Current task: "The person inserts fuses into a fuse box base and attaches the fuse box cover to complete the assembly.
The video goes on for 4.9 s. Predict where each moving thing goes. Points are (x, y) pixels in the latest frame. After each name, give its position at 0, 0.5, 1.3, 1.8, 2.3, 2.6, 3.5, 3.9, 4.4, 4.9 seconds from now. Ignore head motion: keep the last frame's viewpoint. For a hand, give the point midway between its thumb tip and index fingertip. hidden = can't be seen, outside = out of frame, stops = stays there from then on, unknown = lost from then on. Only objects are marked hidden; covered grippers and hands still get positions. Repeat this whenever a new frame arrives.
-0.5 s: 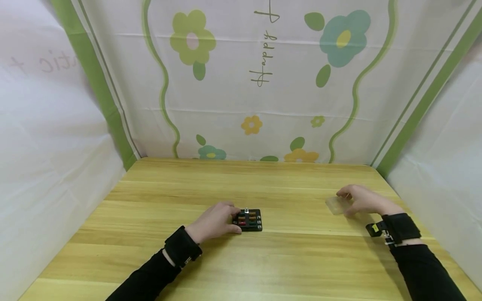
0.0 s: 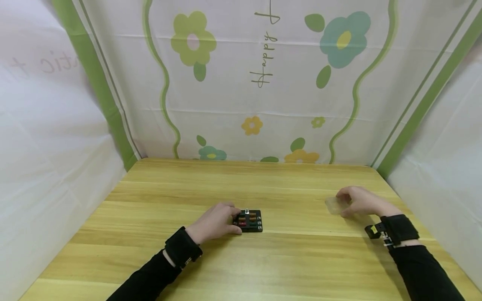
clear plastic fuse box cover: (337, 205) (334, 200) (326, 196) (319, 195) (307, 195) (297, 199) (267, 207) (260, 211) (251, 211) (248, 215)
left hand: (241, 225) (241, 225) (241, 225) (242, 221) (243, 214) (245, 213) (249, 212) (250, 214) (248, 214) (246, 218)
right hand: (341, 208) (338, 204) (329, 197) (321, 198) (309, 199) (299, 202) (268, 211) (262, 215) (252, 215) (250, 218)

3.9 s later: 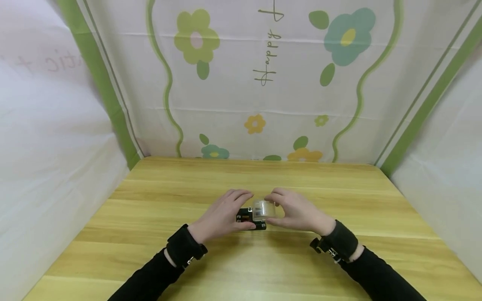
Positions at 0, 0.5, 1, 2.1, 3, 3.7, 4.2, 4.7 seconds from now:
clear plastic fuse box cover: (264, 210) (255, 210) (251, 213) (251, 216) stops
left hand: (254, 212) (252, 213) (249, 216) (247, 220) (248, 221) (248, 222) stops
right hand: (265, 213) (256, 214) (254, 217) (254, 220) stops

